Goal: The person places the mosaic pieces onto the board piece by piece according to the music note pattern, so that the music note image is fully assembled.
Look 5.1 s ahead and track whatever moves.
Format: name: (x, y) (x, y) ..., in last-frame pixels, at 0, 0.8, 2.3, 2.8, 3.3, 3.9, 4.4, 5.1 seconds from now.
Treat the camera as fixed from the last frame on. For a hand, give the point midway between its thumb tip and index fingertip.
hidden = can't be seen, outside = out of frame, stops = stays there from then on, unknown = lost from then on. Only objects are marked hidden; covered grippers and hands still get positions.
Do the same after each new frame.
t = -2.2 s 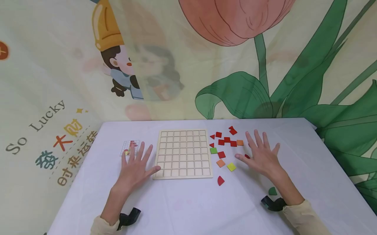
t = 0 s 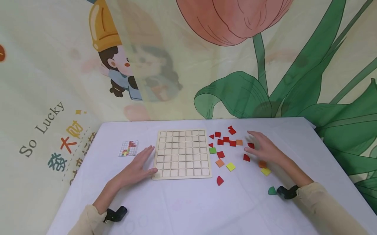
red quarter-circle tile: (251, 146) (251, 146) (252, 143) (252, 143) (233, 141) (205, 156) (195, 162) (196, 161)
right hand: (245, 142) (246, 141) (249, 146) (251, 146) (231, 143) (202, 157) (191, 165) (192, 163)

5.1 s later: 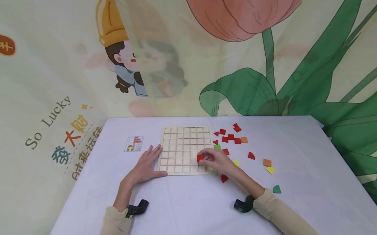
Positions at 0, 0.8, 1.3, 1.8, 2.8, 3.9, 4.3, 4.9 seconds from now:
red quarter-circle tile: (200, 158) (185, 169) stops
green quarter-circle tile: (277, 189) (277, 189) (277, 189) (277, 189) (277, 189) (266, 176) (264, 173) (262, 172)
right hand: (197, 160) (183, 170) (183, 169) (183, 168) (253, 172) (263, 179) (259, 179) (259, 177)

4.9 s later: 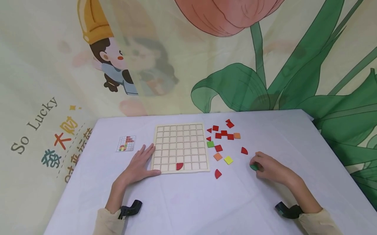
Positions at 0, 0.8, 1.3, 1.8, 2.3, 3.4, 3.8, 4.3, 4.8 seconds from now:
green quarter-circle tile: (254, 167) (230, 156) (170, 166) (165, 167) stops
right hand: (252, 172) (229, 160) (169, 169) (163, 172) (163, 173) (199, 138) (230, 126) (230, 128) (235, 143)

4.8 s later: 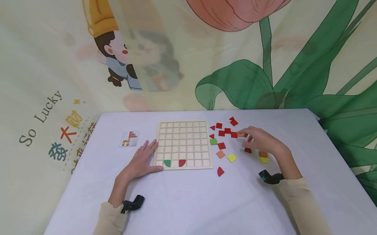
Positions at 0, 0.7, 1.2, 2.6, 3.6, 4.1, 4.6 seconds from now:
red quarter-circle tile: (247, 150) (248, 149) (247, 149) (175, 149) stops
right hand: (239, 141) (245, 152) (244, 152) (172, 151) (215, 171) (220, 176) (214, 175)

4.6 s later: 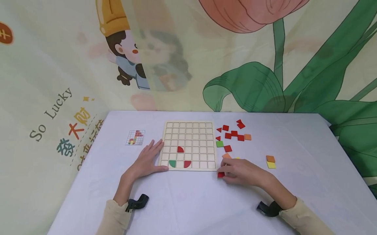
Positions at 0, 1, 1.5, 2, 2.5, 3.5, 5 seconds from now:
red quarter-circle tile: (221, 174) (173, 148) stops
right hand: (220, 178) (171, 151) (173, 153) (179, 148) (201, 129) (241, 120) (235, 124)

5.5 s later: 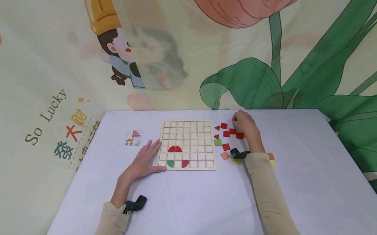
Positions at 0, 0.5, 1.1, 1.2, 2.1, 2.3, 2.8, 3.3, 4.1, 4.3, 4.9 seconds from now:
small red triangle tile: hidden hidden hidden hidden (199, 120) (195, 121) (193, 124) stops
right hand: (232, 123) (231, 123) (229, 122) (230, 122) (195, 121) (191, 123) (191, 125) (190, 125) (221, 127) (232, 129) (218, 140)

